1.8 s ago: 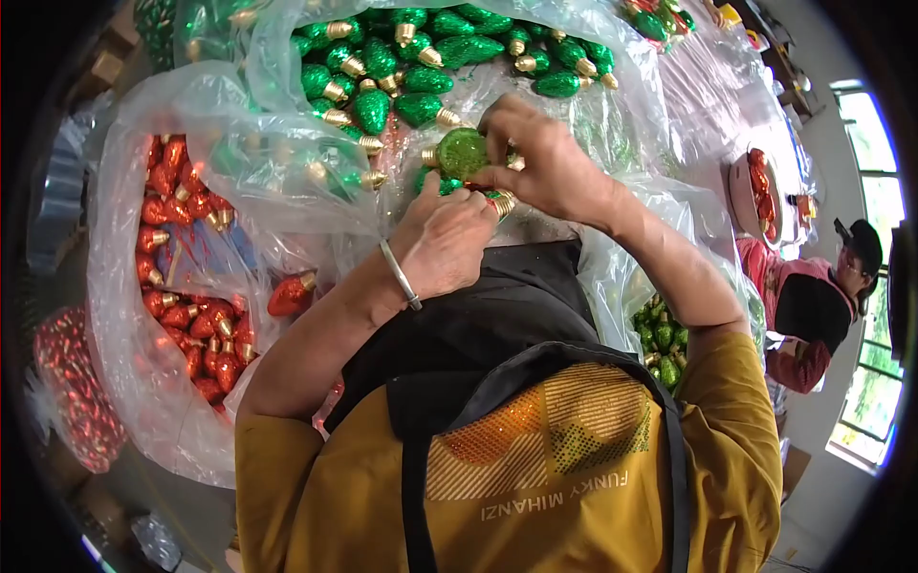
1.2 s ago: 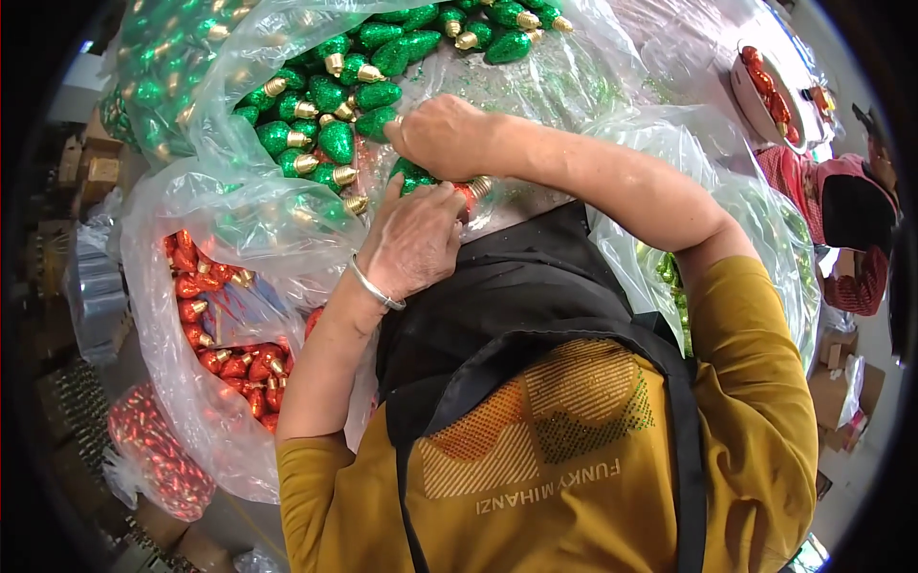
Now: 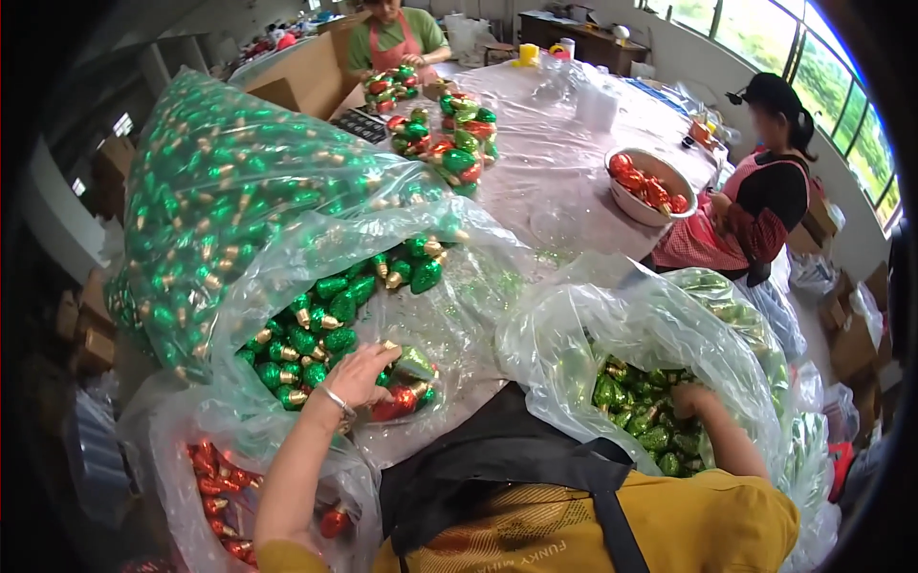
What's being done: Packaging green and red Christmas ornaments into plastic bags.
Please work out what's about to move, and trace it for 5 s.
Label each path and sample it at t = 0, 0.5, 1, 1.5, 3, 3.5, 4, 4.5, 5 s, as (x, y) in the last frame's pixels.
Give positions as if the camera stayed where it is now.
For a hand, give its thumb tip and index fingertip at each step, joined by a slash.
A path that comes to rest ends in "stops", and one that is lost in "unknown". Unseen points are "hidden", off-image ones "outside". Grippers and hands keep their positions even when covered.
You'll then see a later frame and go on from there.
red glitter bulb ornament: (334, 521) (334, 521) (330, 514) (302, 428) (368, 396) (359, 397) (352, 396) (353, 401) (354, 389)
lime glitter bulb ornament: hidden hidden (515, 412) (421, 348) (430, 401) (376, 368) (379, 428) (369, 400) (386, 422)
left hand: (391, 394)/(396, 351) (227, 527)/(219, 521) (342, 511)/(327, 500) (323, 429)/(291, 396) (385, 392)/(375, 368) (375, 395)/(362, 372) (371, 396)/(363, 375) (368, 396)/(361, 373) (382, 418)/(370, 388)
right hand: (667, 414)/(665, 398) (561, 405)/(555, 391) (513, 422)/(511, 412) (428, 358)/(410, 349) (424, 414)/(411, 409) (336, 331)/(341, 345) (368, 413)/(364, 398) (370, 412)/(367, 393) (407, 414)/(396, 402)

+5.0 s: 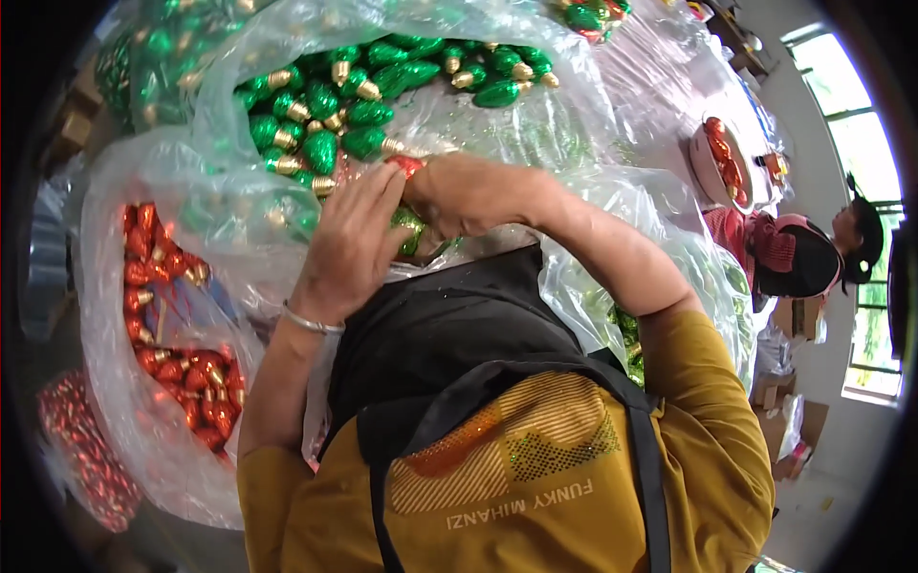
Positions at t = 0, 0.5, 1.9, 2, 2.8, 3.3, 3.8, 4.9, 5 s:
clear plastic tub of ornaments: (426, 236) (426, 236) (426, 236) (426, 236) (446, 82) (484, 74) (504, 69) (605, 113) (605, 114)
lime glitter bulb ornament: (406, 232) (429, 233) (426, 208) (429, 207) outside outside outside (654, 59) (654, 61)
dark green glitter bulb ornament: (496, 95) (506, 89) (456, 140) (450, 147) hidden hidden hidden hidden hidden
left hand: (407, 225)/(411, 180) (410, 237)/(415, 200) (418, 210)/(420, 162) (411, 200)/(414, 156) (352, 96)/(434, 92) (403, 82)/(455, 89) (407, 84)/(439, 111) (499, 120)/(534, 143) (501, 120)/(537, 143)
right hand: (435, 233)/(424, 213) (496, 91)/(498, 62) (444, 202)/(450, 176) (454, 210)/(455, 179) (497, 32)/(510, 17) outside (545, 1)/(574, 0) (720, 108)/(717, 109) (715, 106)/(713, 105)

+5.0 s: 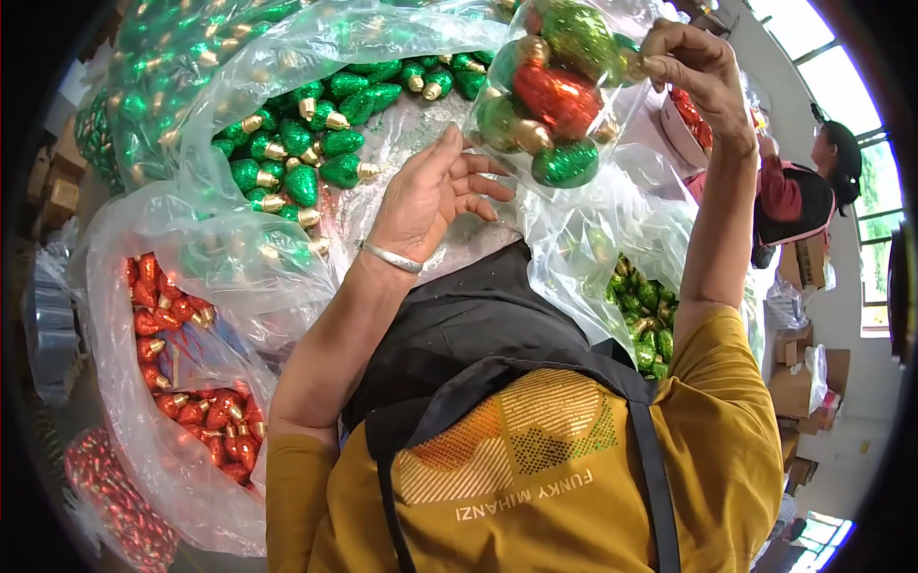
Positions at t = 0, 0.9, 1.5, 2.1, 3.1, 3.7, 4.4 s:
clear plastic tub of ornaments: (546, 100) (500, 71) (484, 58) (429, 67) (387, 165) (372, 183) (360, 201)
red glitter bulb ornament: hidden hidden hidden hidden (347, 126) (310, 174) hidden
lime glitter bulb ornament: (578, 37) (505, 1) outside outside hidden hidden hidden
dark green glitter bulb ornament: hidden hidden hidden hidden (315, 178) (315, 194) (315, 214)
left hand: (448, 129)/(489, 142) (486, 159)/(484, 163) (479, 145)/(468, 154) (424, 142)/(394, 124) (414, 257)/(416, 261) (304, 166)/(275, 126) (287, 193)/(285, 177)
right hand: (649, 65)/(649, 64) outside outside outside (351, 193)/(350, 180) (349, 273)/(350, 265) (400, 172)/(421, 143)

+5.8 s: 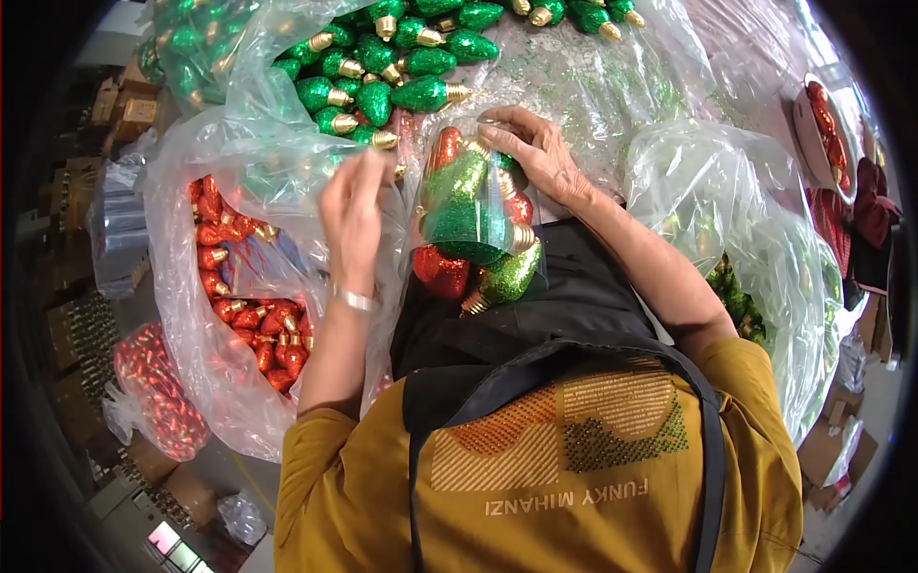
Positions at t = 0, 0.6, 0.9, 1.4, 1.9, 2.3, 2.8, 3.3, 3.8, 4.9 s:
clear plastic tub of ornaments: (472, 203) (475, 211) (474, 216) (475, 233) (474, 239) (478, 238) (473, 247) (479, 246) (473, 258) (480, 251)
red glitter bulb ornament: (440, 269) (445, 281) (442, 289) (442, 311) hidden hidden hidden hidden hidden (442, 307)
lime glitter bulb ornament: (509, 272) (518, 277) (517, 285) (523, 291) (538, 290) (537, 289) (537, 289) (526, 293) (526, 299) hidden
dark green glitter bulb ornament: (466, 229) (471, 244) (468, 255) (465, 274) (474, 294) (486, 293) (482, 303) (462, 297) (459, 312) (501, 304)
left hand: (371, 158)/(393, 161) (441, 131)/(453, 125) (440, 136)/(449, 129) (444, 144)/(443, 133) (402, 153)/(422, 124) (424, 156)/(435, 138) (431, 176)/(437, 145) (425, 168)/(427, 138) (434, 179)/(423, 149) (429, 203)/(423, 150)
right hand: (485, 133)/(486, 122) (479, 143)/(476, 120) (480, 148)/(475, 124) (480, 151)/(475, 135) (484, 156)/(478, 137) (488, 149)/(481, 130) (489, 154)/(483, 134) (524, 135)/(503, 132) (498, 170)/(489, 145) (537, 166)/(527, 141)

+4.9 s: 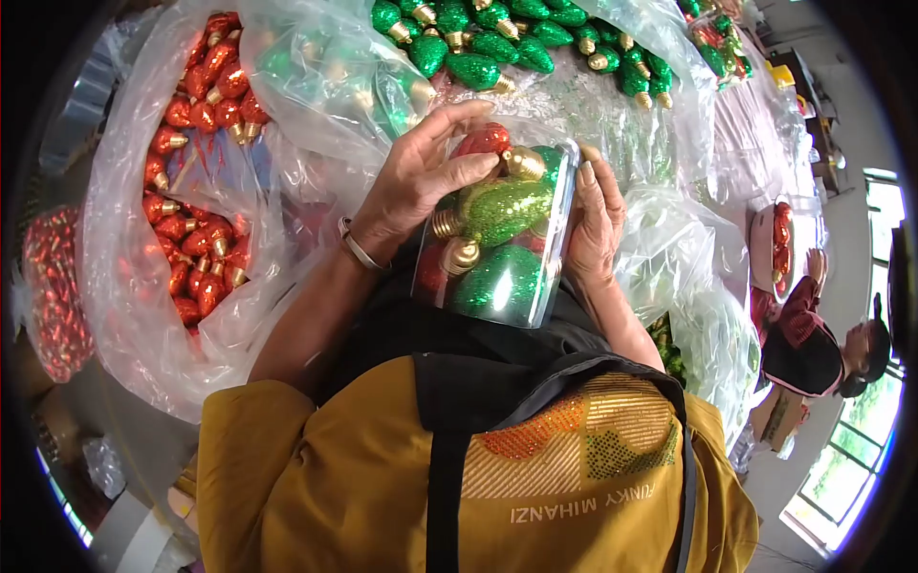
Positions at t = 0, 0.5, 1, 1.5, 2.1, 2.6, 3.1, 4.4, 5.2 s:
clear plastic tub of ornaments: (496, 225) (531, 236) (515, 231) (476, 207) (450, 191) (455, 183) (472, 166) (721, 44) (718, 14)
red glitter bulb ornament: (435, 269) (490, 282) (484, 282) (446, 272) (442, 251) (433, 219) (470, 167) (744, 17) outside
lime glitter bulb ornament: hidden hidden hidden (523, 282) (491, 256) (470, 233) (501, 199) (758, 55) (753, 29)
dark green glitter bulb ornament: (499, 284) (551, 305) (540, 300) (484, 255) (454, 213) (457, 172) (507, 132) (764, 22) (762, 5)
left hand: (489, 156)/(492, 111) (587, 199)/(570, 121) (571, 191)/(545, 124) (481, 158)/(483, 127) (444, 139)/(462, 125) (431, 138)/(469, 144) (497, 104)/(518, 110) (755, 2)/(751, 28) outside/(757, 9)
right hand: (574, 172)/(570, 150) (630, 204)/(617, 175) (612, 202)/(605, 174) (568, 197)/(562, 166) (543, 178)/(549, 156) (541, 187)/(541, 177) (558, 165)/(542, 183) (780, 57)/(754, 61) (775, 36)/(759, 42)

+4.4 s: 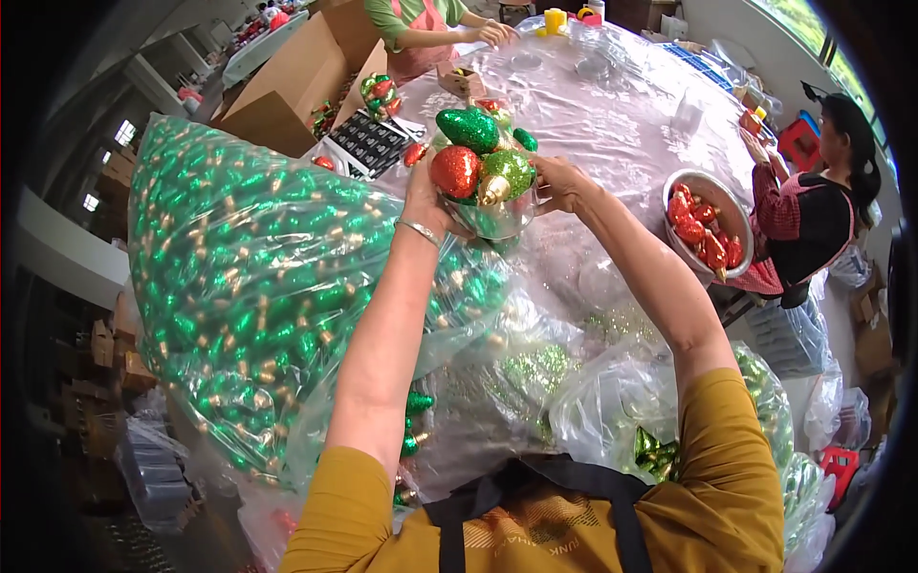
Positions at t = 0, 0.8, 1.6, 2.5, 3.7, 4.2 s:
clear plastic tub of ornaments: (485, 175) (455, 127) (456, 56) stops
red glitter bulb ornament: (455, 172) (441, 112) (430, 29) hidden hidden hidden
lime glitter bulb ornament: (503, 175) (480, 116) hidden hidden hidden hidden
dark green glitter bulb ornament: (468, 129) (453, 77) hidden hidden hidden hidden
left hand: (438, 137)/(472, 149) (434, 86)/(457, 86) (434, 65)/(453, 79) (321, 287)/(342, 288) (263, 454)/(274, 440) (287, 496)/(294, 476)
right hand: (513, 146)/(511, 172) (494, 87)/(498, 110) (510, 46)/(497, 62) (541, 175)/(532, 187) (474, 423)/(480, 432) (496, 451)/(497, 441)

